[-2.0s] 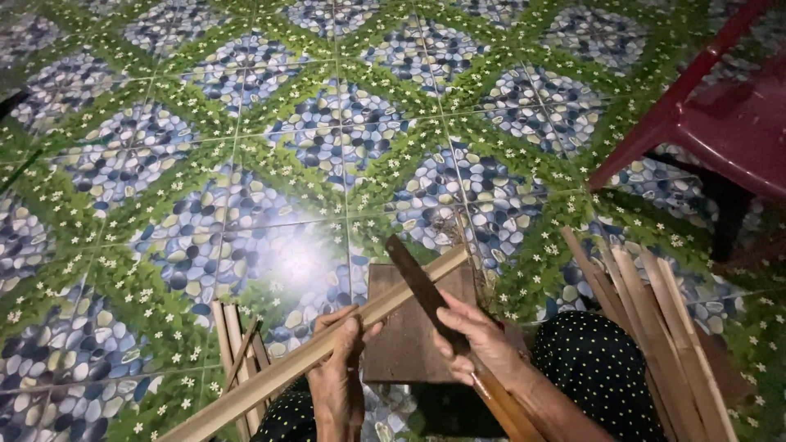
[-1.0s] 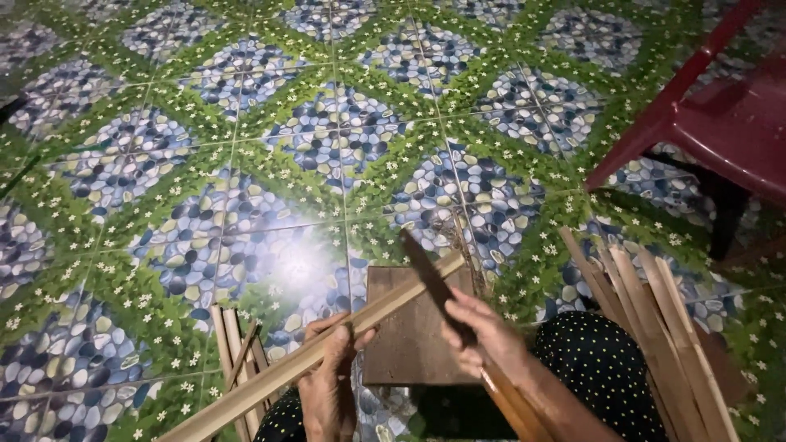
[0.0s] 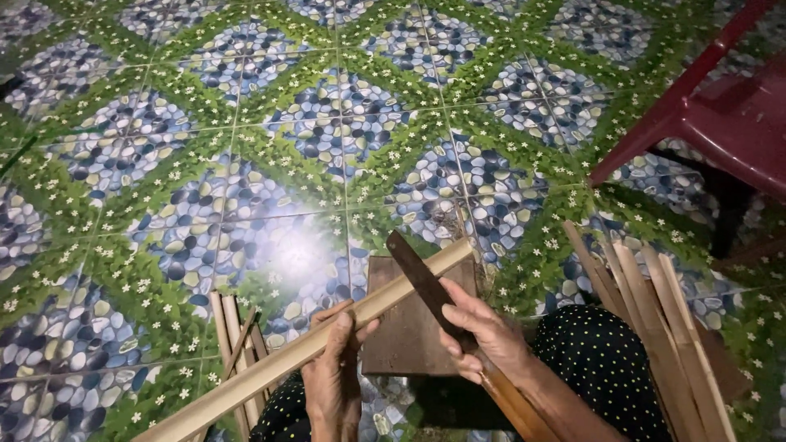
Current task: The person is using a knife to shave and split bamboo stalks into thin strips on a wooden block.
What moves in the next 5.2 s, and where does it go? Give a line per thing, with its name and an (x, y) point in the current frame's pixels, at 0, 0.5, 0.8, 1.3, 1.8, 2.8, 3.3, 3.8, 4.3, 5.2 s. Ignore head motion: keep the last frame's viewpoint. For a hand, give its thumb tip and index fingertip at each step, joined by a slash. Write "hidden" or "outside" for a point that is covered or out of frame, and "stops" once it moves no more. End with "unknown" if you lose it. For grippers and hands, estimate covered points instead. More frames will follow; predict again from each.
knife with dark blade and wooden handle: (464, 338) (523, 297) (444, 362) (485, 325) (430, 376) (487, 321) (480, 320) (435, 360) (433, 358) (453, 338)
split bamboo strip: (319, 339) (297, 339) (308, 342) (295, 349) (316, 351) (301, 349) (317, 348) (349, 350) (340, 328) (332, 326)
left hand: (346, 316)/(347, 310) (300, 330)/(306, 325) (335, 317)/(336, 309) (324, 324)/(322, 315) (357, 316)/(357, 320) (339, 329)/(341, 317) (353, 327)/(344, 322) (394, 331)/(382, 332) (373, 312)/(363, 300) (327, 307)/(333, 307)
right hand: (450, 313)/(439, 279) (507, 260)/(496, 235) (429, 338)/(400, 321) (463, 295)/(446, 285) (409, 351)/(393, 354) (475, 280)/(477, 293) (468, 285)/(460, 286) (424, 343)/(410, 309) (423, 339)/(415, 303) (438, 318)/(429, 281)

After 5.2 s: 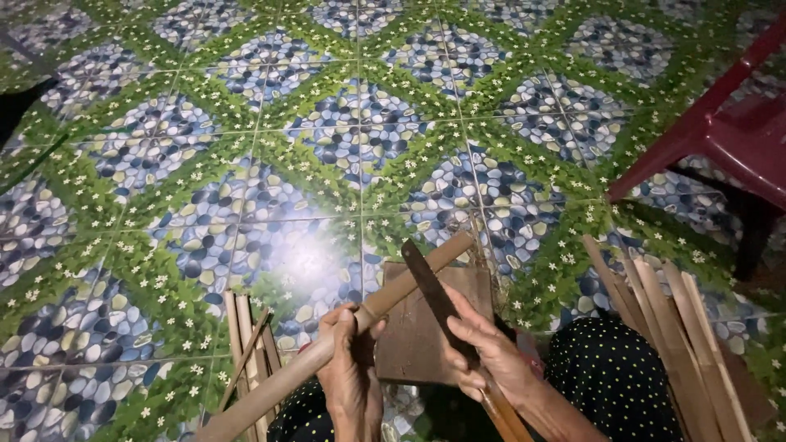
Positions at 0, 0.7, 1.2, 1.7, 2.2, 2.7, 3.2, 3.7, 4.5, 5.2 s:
knife with dark blade and wooden handle: (469, 347) (444, 369) (448, 367) (450, 363) (485, 334) (519, 308) (433, 369) (503, 316) (450, 363) (443, 366)
split bamboo strip: (349, 329) (355, 333) (367, 332) (372, 333) (365, 327) (321, 324) (356, 331) (333, 323) (335, 332) (330, 335)
left hand: (345, 310)/(350, 310) (377, 308)/(363, 300) (396, 313)/(391, 313) (404, 312)/(401, 318) (370, 325)/(367, 318) (321, 326)/(320, 322) (372, 315)/(386, 328) (331, 315)/(328, 311) (372, 319)/(358, 312) (359, 315)/(351, 321)
right hand: (455, 326)/(446, 289) (433, 353)/(424, 318) (437, 352)/(416, 319) (441, 348)/(414, 316) (480, 313)/(453, 278) (508, 279)/(489, 274) (423, 345)/(415, 331) (490, 284)/(487, 302) (432, 339)/(412, 301) (430, 351)/(411, 315)

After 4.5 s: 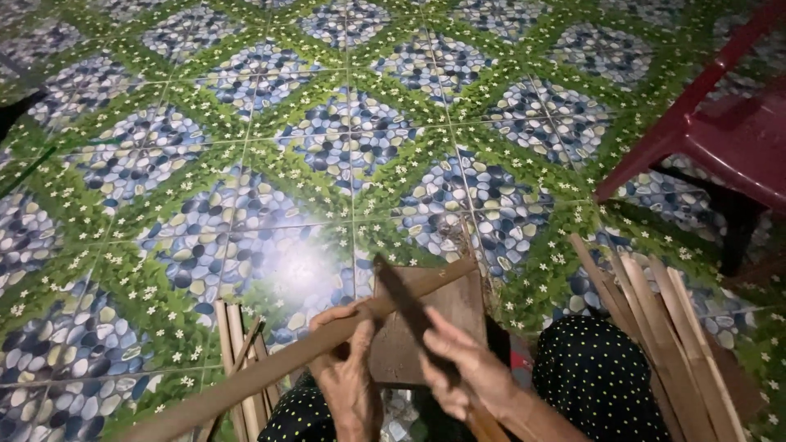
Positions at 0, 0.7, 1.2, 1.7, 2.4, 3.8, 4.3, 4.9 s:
knife with dark blade and wooden handle: (445, 363) (438, 367) (481, 346) (479, 355) (491, 360) (485, 373) (502, 351) (552, 323)
split bamboo strip: (329, 335) (324, 338) (254, 337) (438, 328) (428, 330) (413, 338) stops
left hand: (366, 321)/(352, 315) (352, 318)/(345, 324) (324, 326)/(333, 323) (441, 337)/(443, 318) (429, 345)/(410, 330) (422, 349)/(406, 349) (426, 348)/(405, 345) (421, 351)/(414, 323)
right hand: (426, 340)/(405, 303) (425, 352)/(405, 318) (469, 320)/(447, 298) (467, 331)/(462, 304) (472, 330)/(452, 306) (466, 342)/(454, 318) (482, 320)/(469, 289) (529, 289)/(513, 261)

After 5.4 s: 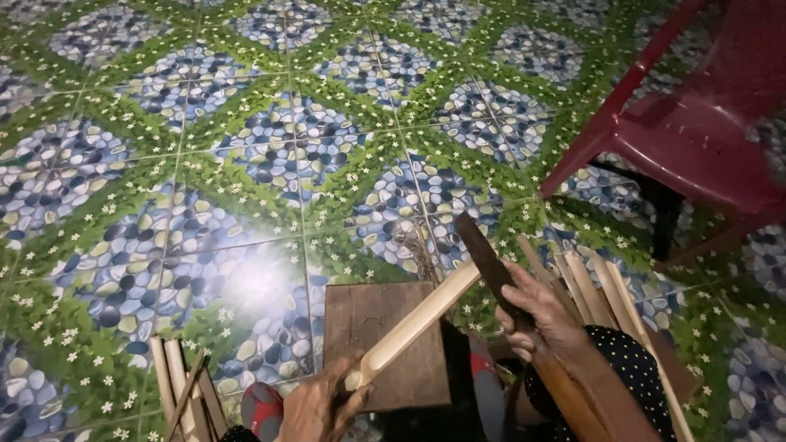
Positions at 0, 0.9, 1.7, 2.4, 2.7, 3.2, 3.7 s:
knife with dark blade and wooden handle: (531, 325) (490, 347) (488, 344) (514, 319) (490, 339) (447, 376) (435, 381)
split bamboo strip: (362, 372) (355, 362) (356, 369) (417, 364) (382, 346) (314, 364) (328, 358)
left hand: (367, 384)/(362, 355) (370, 375)/(361, 349) (358, 386)/(356, 356) (364, 403)/(385, 365) (379, 404)/(359, 340) (308, 368)/(309, 354) (320, 360)/(320, 347)
right hand: (504, 288)/(492, 261) (472, 316)/(453, 287) (465, 311)/(446, 281) (492, 279)/(474, 254) (471, 293)/(468, 295) (426, 343)/(414, 336) (404, 370)/(399, 347)

